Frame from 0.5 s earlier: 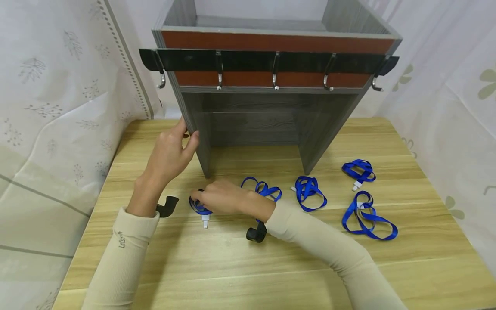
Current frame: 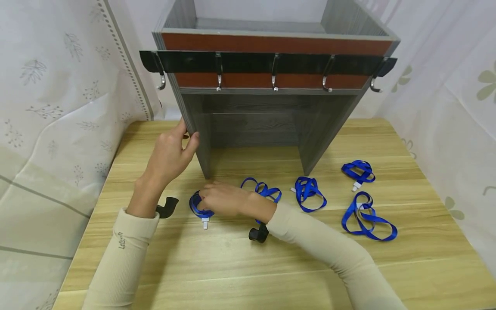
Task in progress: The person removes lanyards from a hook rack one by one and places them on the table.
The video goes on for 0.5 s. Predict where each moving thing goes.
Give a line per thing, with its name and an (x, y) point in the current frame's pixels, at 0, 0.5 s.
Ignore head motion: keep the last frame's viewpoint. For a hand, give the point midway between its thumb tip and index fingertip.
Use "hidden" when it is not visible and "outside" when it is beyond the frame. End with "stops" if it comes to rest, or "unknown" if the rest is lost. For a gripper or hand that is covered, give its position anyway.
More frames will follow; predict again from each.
right hand: (199, 211) (212, 197)

